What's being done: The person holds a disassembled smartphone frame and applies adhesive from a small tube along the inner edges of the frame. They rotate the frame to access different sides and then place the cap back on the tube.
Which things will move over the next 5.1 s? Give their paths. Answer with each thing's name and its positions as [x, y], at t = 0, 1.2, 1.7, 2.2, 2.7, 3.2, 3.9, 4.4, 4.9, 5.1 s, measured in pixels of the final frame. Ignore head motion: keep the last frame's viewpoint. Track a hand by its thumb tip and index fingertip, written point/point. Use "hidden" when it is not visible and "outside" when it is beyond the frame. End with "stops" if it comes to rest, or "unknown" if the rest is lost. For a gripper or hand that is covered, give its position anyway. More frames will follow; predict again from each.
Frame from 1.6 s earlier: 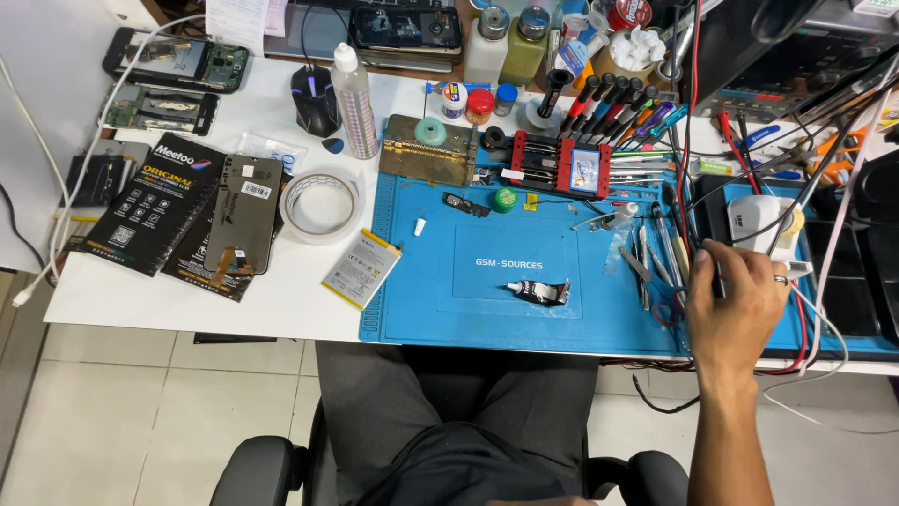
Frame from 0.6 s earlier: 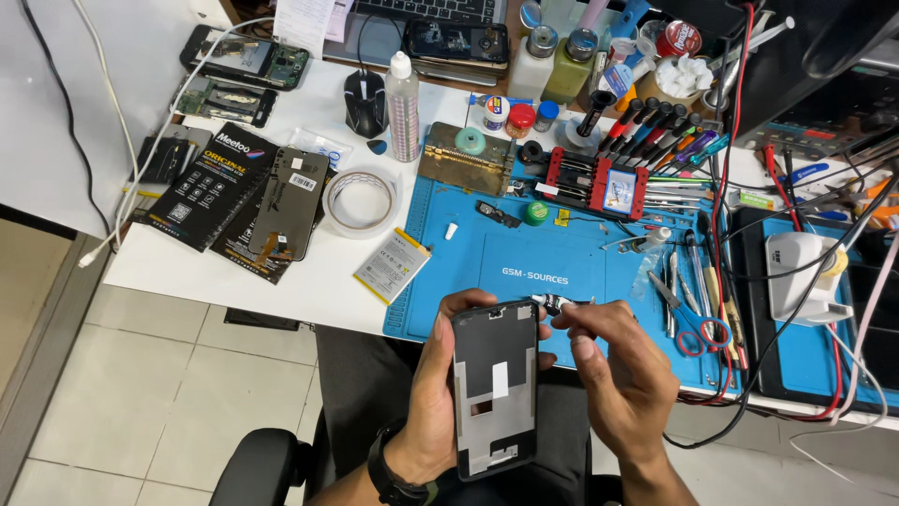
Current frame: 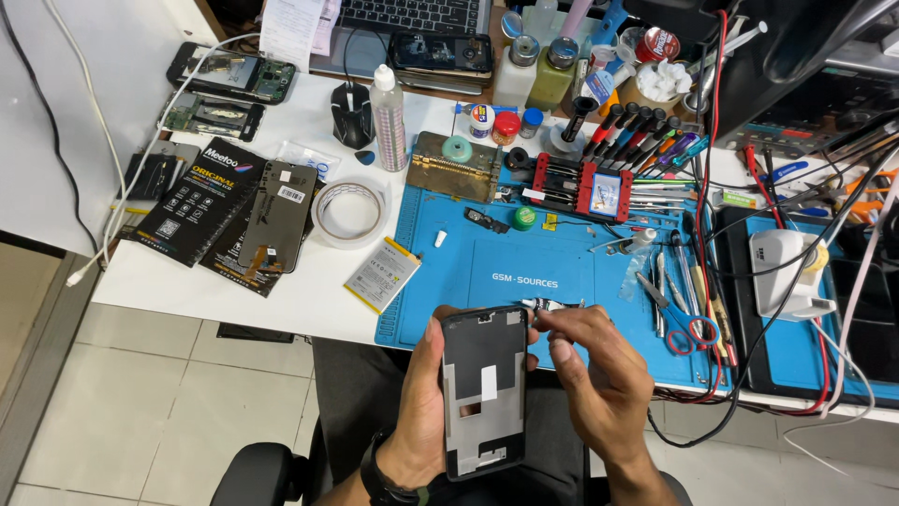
black and silver smartphone frame: [485, 392] [472, 366] [511, 358] [511, 363] [504, 362] [517, 295] [508, 319] stops
black adhesive tube with white nozzle: [552, 306] [606, 312] [601, 376] [539, 394] [561, 386] [613, 330] [576, 340] [543, 354] [563, 355] [574, 348]
left hand: [434, 323]/[495, 323] [410, 313]/[463, 287] [456, 323]/[505, 292] [459, 350]/[515, 316] [454, 327]/[498, 297] [501, 318]/[480, 248] [529, 340]/[531, 322] [488, 345]/[490, 352] [131, 348]/[165, 364] [256, 367]/[209, 362]
right hand: [560, 341]/[547, 317] [599, 318]/[604, 293] [588, 393]/[607, 354] [507, 384]/[546, 373] [539, 391]/[558, 372] [611, 340]/[599, 308] [565, 348]/[553, 321] [526, 366]/[524, 334] [549, 361]/[544, 334] [562, 356]/[556, 329]

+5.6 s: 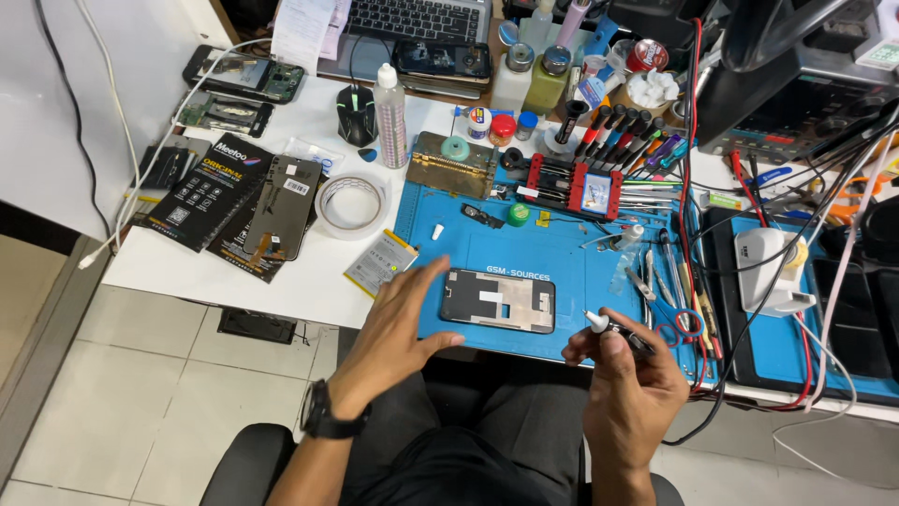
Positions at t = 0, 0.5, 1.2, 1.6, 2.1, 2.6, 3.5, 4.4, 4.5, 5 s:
black and silver smartphone frame: [497, 301] [503, 293] [485, 371] [480, 384] [474, 390] [468, 394] stops
black adhesive tube with white nozzle: [620, 335] [615, 335] [543, 392] [540, 405] [530, 410] [531, 411] [530, 405] [538, 402] [544, 400] [545, 399]
left hand: [461, 341]/[445, 269] [473, 328]/[442, 229] [396, 387]/[456, 293] [402, 413]/[488, 335] [398, 418]/[492, 342] [396, 419]/[491, 344] [396, 420]/[486, 343] [394, 431]/[485, 345] [394, 428]/[485, 344] [394, 440]/[481, 347]
right hand: [611, 336]/[609, 315] [603, 339]/[608, 307] [534, 393]/[544, 350] [527, 399]/[529, 351] [517, 406]/[519, 362] [519, 408]/[517, 363] [517, 399]/[519, 353] [526, 394]/[529, 346] [529, 390]/[535, 347] [530, 392]/[538, 348]

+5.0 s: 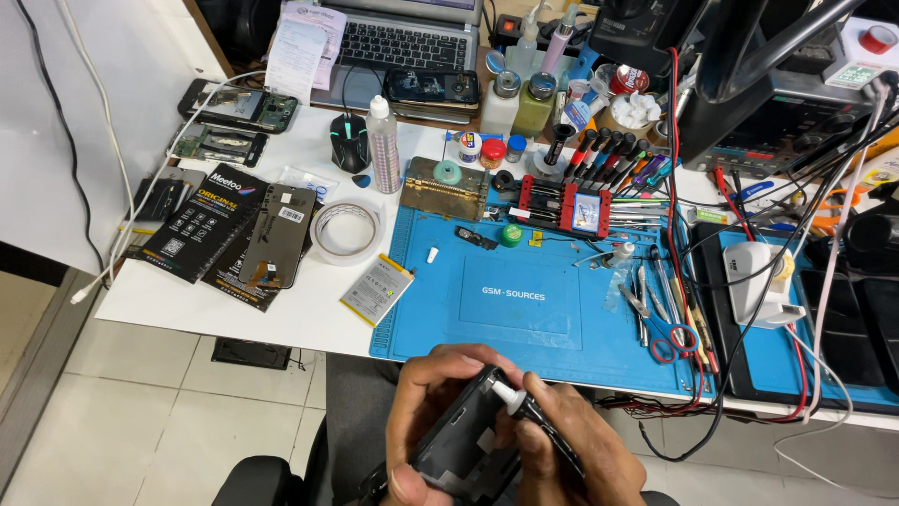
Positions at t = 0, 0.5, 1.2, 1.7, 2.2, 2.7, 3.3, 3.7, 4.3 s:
left hand: [394, 479]/[478, 376] [393, 484]/[476, 380] [395, 496]/[475, 382] [396, 499]/[477, 383] [388, 500]/[471, 384] [389, 496]/[470, 384] [386, 501]/[467, 386] stops

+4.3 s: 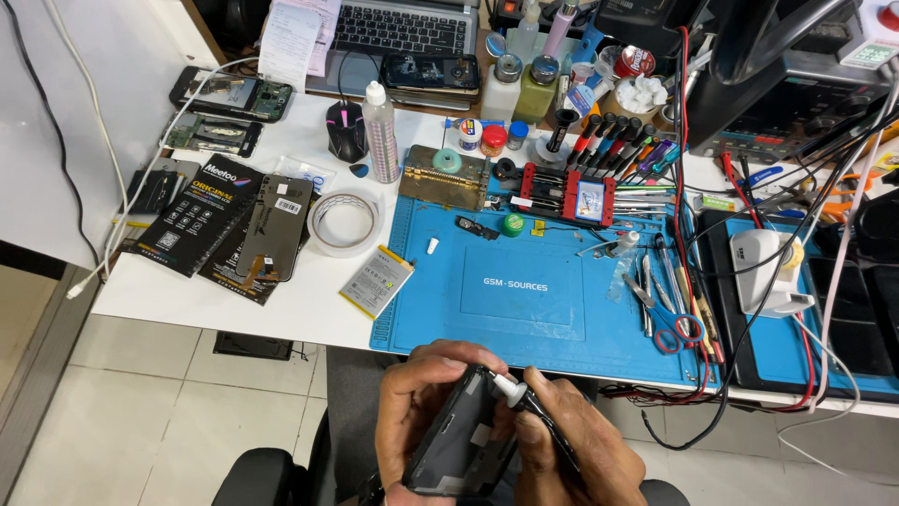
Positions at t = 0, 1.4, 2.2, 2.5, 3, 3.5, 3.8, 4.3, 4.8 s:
black and silver smartphone frame: [458, 439] [454, 428] [444, 421] [437, 416] [430, 403] [426, 388] [420, 381] [421, 368] [420, 353]
black adhesive tube with white nozzle: [542, 420] [541, 423] [536, 419] [535, 418] [530, 410] [527, 400] [524, 395] [524, 388] [524, 376]
left hand: [379, 503]/[464, 380] [372, 492]/[452, 373] [357, 492]/[435, 367] [351, 485]/[428, 363] [341, 469]/[420, 350] [336, 440]/[409, 335] [328, 426]/[401, 327] [330, 405]/[399, 314] [333, 383]/[393, 299]
right hand: [529, 412]/[539, 370] [532, 413]/[539, 379] [522, 414]/[535, 376] [517, 409]/[528, 374] [514, 404]/[525, 372] [512, 393]/[526, 365] [514, 388]/[523, 362] [513, 381]/[521, 355] [513, 371]/[519, 347]

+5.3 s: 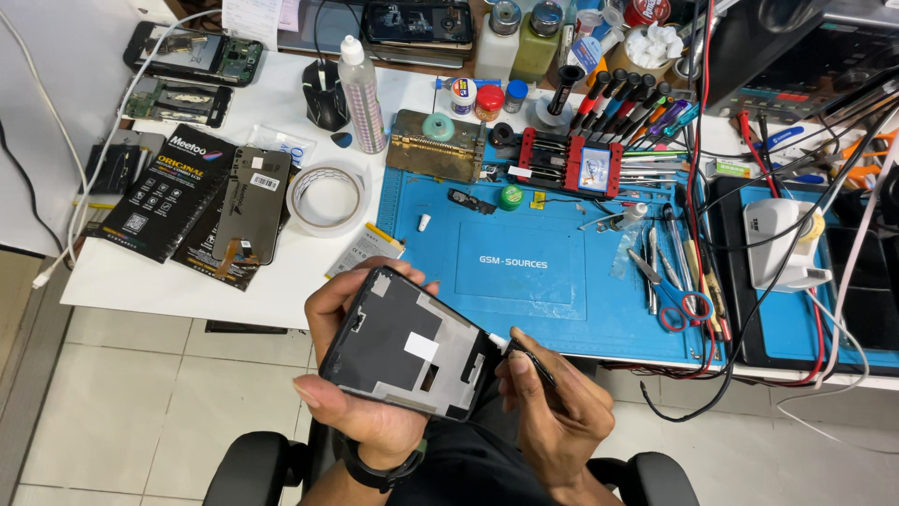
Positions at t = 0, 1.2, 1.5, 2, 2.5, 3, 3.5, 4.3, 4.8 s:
black and silver smartphone frame: [407, 346] [400, 340] [405, 266] [532, 234] [542, 244] [540, 243] [537, 244] [533, 241] [531, 241]
black adhesive tube with white nozzle: [527, 361] [537, 363] [592, 368] [557, 403] [543, 404] [542, 406] [544, 410] [547, 412] [557, 411]
left hand: [303, 387]/[370, 284] [283, 382]/[353, 276] [280, 240]/[394, 182] [431, 111]/[582, 115] [442, 129]/[590, 124] [439, 126]/[589, 121] [430, 130]/[583, 122] [424, 130]/[572, 114] [423, 133]/[569, 113]
right hand: [519, 358]/[521, 330] [529, 357]/[530, 333] [579, 370]/[585, 338] [534, 394]/[548, 361] [518, 392]/[535, 361] [518, 395]/[535, 362] [519, 396]/[538, 366] [527, 399]/[540, 368] [539, 399]/[553, 368]

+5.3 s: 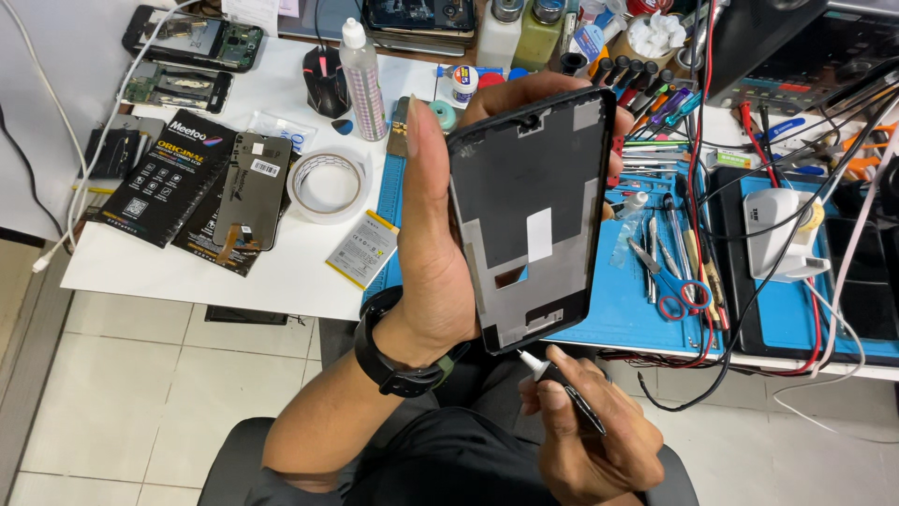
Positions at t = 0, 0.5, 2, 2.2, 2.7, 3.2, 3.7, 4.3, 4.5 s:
black adhesive tube with white nozzle: [566, 394] [566, 391] [581, 390] [573, 393] [579, 393] [580, 390] [594, 382] [593, 384] [600, 382]
left hand: [415, 111]/[569, 94] [414, 116]/[571, 97] [410, 117]/[573, 93] [406, 119]/[570, 91] [410, 118]/[575, 91] [400, 117]/[566, 91] stops
right hand: [545, 381]/[561, 350] [543, 381]/[558, 349] [563, 380]/[578, 350] [559, 381]/[574, 351] [565, 381]/[578, 350] [567, 379]/[580, 350] [578, 374]/[588, 346] [583, 374]/[595, 346] [584, 374]/[596, 347]

